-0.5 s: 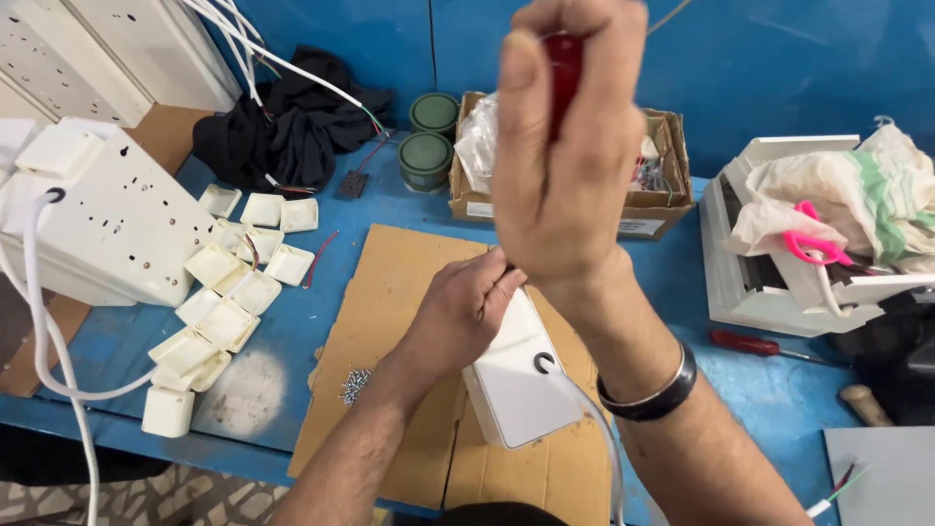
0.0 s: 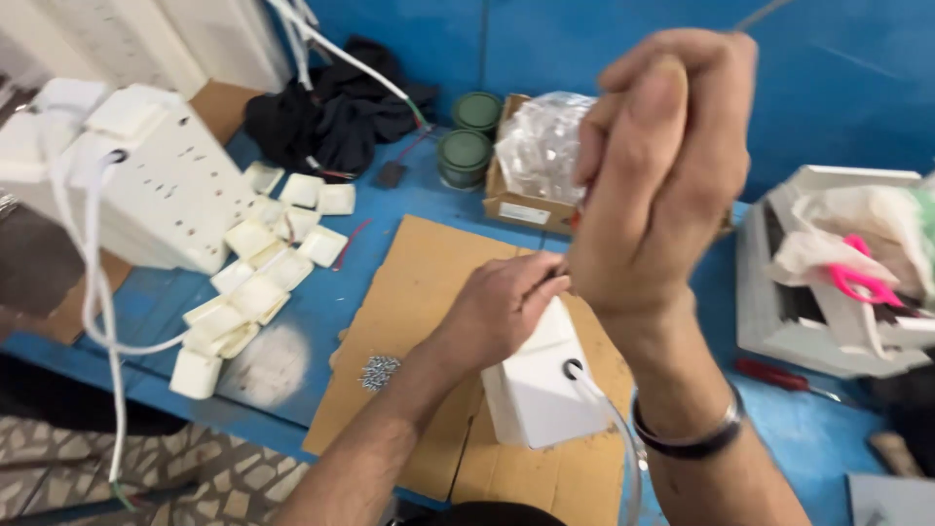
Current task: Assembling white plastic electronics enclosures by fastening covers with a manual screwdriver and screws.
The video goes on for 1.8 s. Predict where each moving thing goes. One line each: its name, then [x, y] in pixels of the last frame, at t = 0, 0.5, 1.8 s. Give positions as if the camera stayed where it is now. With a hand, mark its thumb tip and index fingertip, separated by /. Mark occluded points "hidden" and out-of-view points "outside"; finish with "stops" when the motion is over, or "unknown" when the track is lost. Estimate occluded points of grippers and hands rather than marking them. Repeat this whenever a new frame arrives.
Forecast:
red-handled screwdriver: [579, 218] [585, 189] [601, 200]
right hand: [671, 60]/[614, 119] [642, 27]/[603, 137] [633, 45]/[630, 135]

